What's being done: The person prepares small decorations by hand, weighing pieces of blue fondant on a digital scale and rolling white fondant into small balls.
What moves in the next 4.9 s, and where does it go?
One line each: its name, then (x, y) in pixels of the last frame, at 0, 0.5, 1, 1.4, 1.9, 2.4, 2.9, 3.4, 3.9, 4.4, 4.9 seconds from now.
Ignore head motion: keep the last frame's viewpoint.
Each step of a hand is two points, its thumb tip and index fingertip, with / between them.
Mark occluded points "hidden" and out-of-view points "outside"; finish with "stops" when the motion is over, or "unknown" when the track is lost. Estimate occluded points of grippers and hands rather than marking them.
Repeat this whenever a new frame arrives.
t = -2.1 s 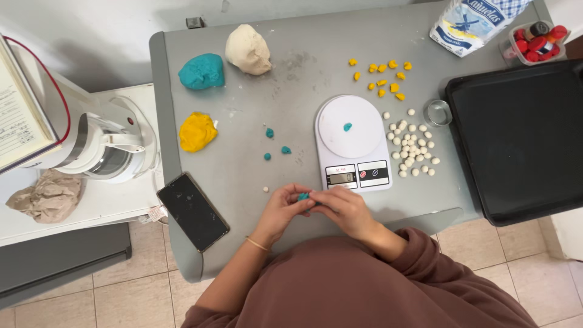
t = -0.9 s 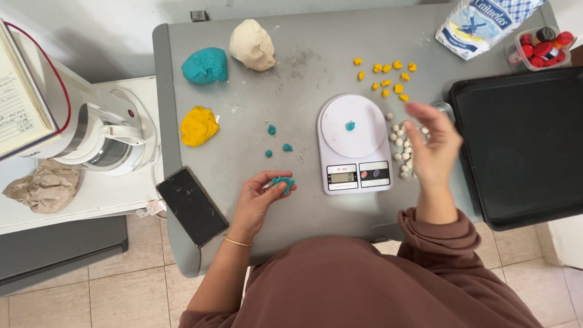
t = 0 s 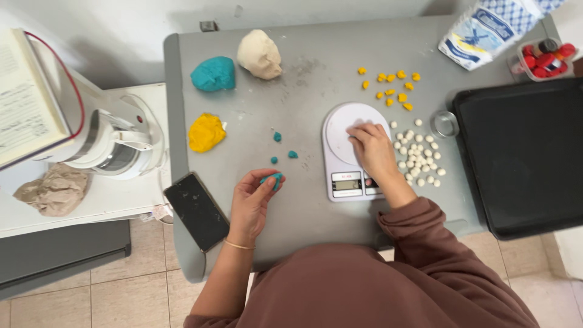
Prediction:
small blue fondant piece: hidden hidden (341, 176) (358, 128) (360, 124) (360, 124) (359, 129) (326, 123) (294, 118) stops
small blue fondant piece: hidden hidden hidden hidden hidden hidden hidden hidden hidden (350, 179) (366, 130)
small blue fondant piece: (273, 180) (285, 179) (309, 177) (311, 174) (319, 209) (293, 197) (306, 181) (286, 194) (322, 189) (326, 180) (318, 175)
left hand: (272, 180)/(273, 173) (278, 178)/(279, 169) (310, 173)/(309, 168) (305, 171)/(309, 167) (315, 203)/(316, 200) (289, 192)/(301, 190) (322, 179)/(326, 177) (285, 182)/(295, 177) (311, 178)/(328, 180) (324, 180)/(325, 174) (314, 175)/(317, 169)
right hand: (350, 140)/(349, 129) (297, 158)/(289, 143) (340, 180)/(336, 170) (362, 138)/(359, 129) (319, 215)/(321, 197) (369, 145)/(373, 128) (355, 138)/(358, 122) (303, 128)/(285, 113) (324, 196)/(321, 183) (351, 180)/(352, 171) (387, 141)/(377, 116)

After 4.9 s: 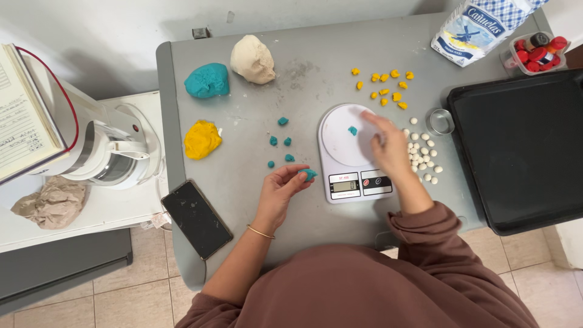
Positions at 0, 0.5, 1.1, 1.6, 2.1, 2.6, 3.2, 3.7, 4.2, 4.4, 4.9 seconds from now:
small blue fondant piece: (353, 131) (353, 131) (353, 131) (353, 131) (353, 131) (353, 131) (353, 131) (351, 133) (297, 118) stops
small blue fondant piece: (309, 174) (315, 212) (310, 222) (304, 214) (302, 202) (263, 183) (259, 184) (260, 188) (253, 194) (275, 195) hidden
left hand: (304, 174)/(307, 168) (310, 211)/(310, 202) (304, 220)/(307, 216) (311, 220)/(314, 217) (302, 205)/(305, 200) (259, 187)/(263, 180) (254, 188)/(258, 181) (257, 192)/(261, 184) (250, 199)/(254, 190) (273, 200)/(278, 191) (313, 203)/(313, 199)
right hand: (376, 136)/(365, 113) (314, 217)/(314, 201) (313, 227)/(312, 218) (317, 224)/(319, 215) (362, 135)/(360, 119) (495, 115)/(506, 107) (456, 112)/(460, 118) (345, 141)/(350, 122) (308, 116)/(292, 110) (300, 156)/(289, 140) (321, 209)/(319, 198)

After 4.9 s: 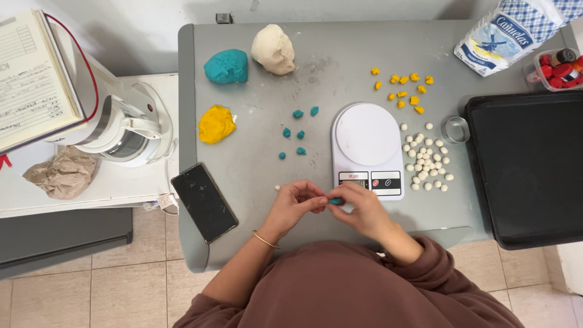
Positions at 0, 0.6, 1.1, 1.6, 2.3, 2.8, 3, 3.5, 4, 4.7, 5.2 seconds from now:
small blue fondant piece: (335, 200) (359, 163) (375, 158) (370, 122) (370, 122) (372, 125) (355, 114) (312, 131) stops
small blue fondant piece: hidden hidden hidden hidden hidden hidden hidden hidden hidden (368, 129) (402, 119)
small blue fondant piece: hidden hidden hidden hidden (262, 160) (261, 166) (257, 170) (301, 164) (334, 171) (312, 166) (299, 160)
left hand: (324, 200)/(324, 196) (334, 172)/(340, 169) (346, 167)/(347, 168) (308, 166)/(311, 163) (256, 159)/(262, 152) (260, 168)/(264, 160) (255, 172)/(259, 164) (296, 166)/(304, 154) (327, 169)/(329, 162) (307, 163)/(310, 158) (295, 156)/(297, 152)
right hand: (331, 206)/(331, 195) (362, 168)/(359, 155) (370, 165)/(370, 153) (433, 123)/(433, 94) (469, 120)/(473, 112) (370, 135)/(370, 114) (352, 120)/(355, 111) (310, 168)/(304, 150) (334, 176)/(333, 164) (379, 137)/(369, 125) (500, 283)/(495, 312)

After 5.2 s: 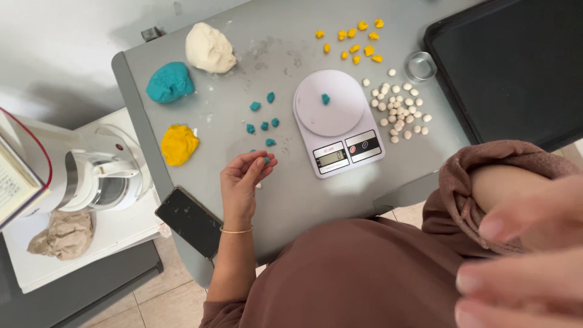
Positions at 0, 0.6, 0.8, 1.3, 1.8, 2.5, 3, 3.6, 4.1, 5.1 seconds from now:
small blue fondant piece: (325, 98) (325, 98) (325, 98) (325, 98) (324, 101) (285, 91) stops
small blue fondant piece: (266, 160) (269, 160) (270, 160) (267, 163) (260, 163) (303, 133) (332, 112) stops
blue fondant strip: hidden hidden hidden hidden hidden hidden hidden hidden (259, 151) (287, 184)
left hand: (261, 158)/(264, 152) (266, 158)/(268, 152) (266, 158)/(268, 153) (264, 160)/(267, 155) (257, 166)/(258, 156) (255, 148)/(276, 136) (190, 121)/(169, 108) (170, 91)/(163, 67) (241, 140)/(249, 125) (291, 184)/(296, 178)
right hand: (436, 256)/(429, 292) (464, 269)/(447, 299) (470, 279)/(448, 306) (480, 290)/(457, 307) (321, 108)/(312, 93) (284, 151)/(273, 138) (279, 83)/(273, 68) (185, 90)/(178, 83) (265, 154)/(263, 141) (334, 155)/(332, 147)

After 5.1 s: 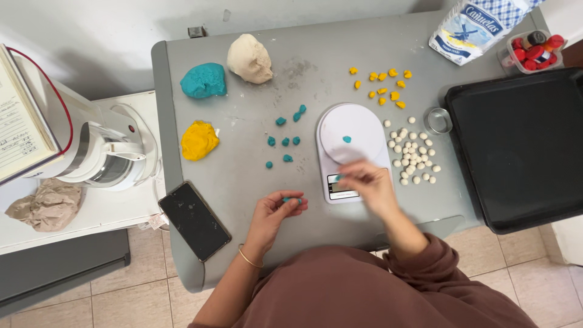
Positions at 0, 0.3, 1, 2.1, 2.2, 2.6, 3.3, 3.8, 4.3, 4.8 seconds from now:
small blue fondant piece: (347, 139) (347, 139) (347, 139) (347, 139) (347, 139) (347, 139) (357, 128) (357, 123) stops
blue fondant strip: (291, 200) (322, 178) (322, 181) (238, 173) (235, 173) (232, 178) (231, 179) (233, 172) (233, 174) (254, 179)
left hand: (295, 200)/(301, 195) (322, 180)/(329, 171) (334, 189)/(334, 182) (238, 173)/(240, 164) (236, 174)/(238, 165) (232, 179)/(235, 169) (232, 180)/(235, 171) (230, 175)/(234, 165) (230, 177)/(234, 166) (258, 183)/(259, 171)
right hand: (342, 181)/(342, 173) (337, 181)/(341, 167) (350, 193)/(348, 185) (560, 118)/(557, 117) (492, 113)/(513, 104) (360, 152)/(349, 125) (368, 135)/(353, 120) (445, 111)/(450, 89) (429, 112)/(432, 96) (382, 133)/(381, 117)

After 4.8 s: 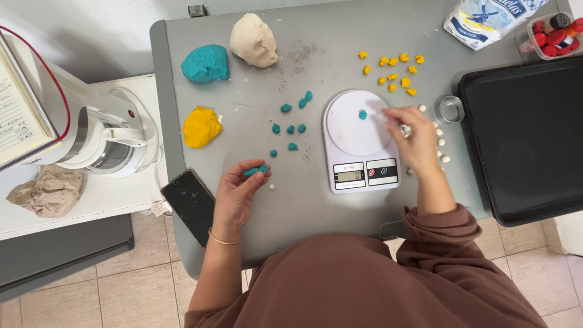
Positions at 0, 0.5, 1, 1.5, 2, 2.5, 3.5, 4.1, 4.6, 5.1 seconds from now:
small blue fondant piece: (363, 115) (363, 115) (363, 115) (358, 118) (279, 96) (282, 85) stops
blue fondant strip: (256, 170) (287, 184) (264, 180) (265, 180) (256, 180) (292, 183) (312, 196) (306, 196) (290, 185) (263, 174)
left hand: (260, 174)/(261, 163) (297, 189)/(294, 179) (273, 182)/(270, 174) (271, 183)/(269, 173) (258, 184)/(260, 173) (302, 185)/(300, 176) (316, 202)/(315, 195) (304, 199)/(308, 192) (288, 188)/(292, 182) (260, 176)/(264, 169)
right hand: (388, 125)/(387, 109) (353, 152)/(350, 135) (386, 120)/(384, 98) (360, 128)/(355, 105) (281, 97)/(273, 90) (303, 188)/(296, 175) (321, 207)/(320, 195) (365, 153)/(365, 148) (418, 116)/(425, 95) (476, 113)/(485, 117)

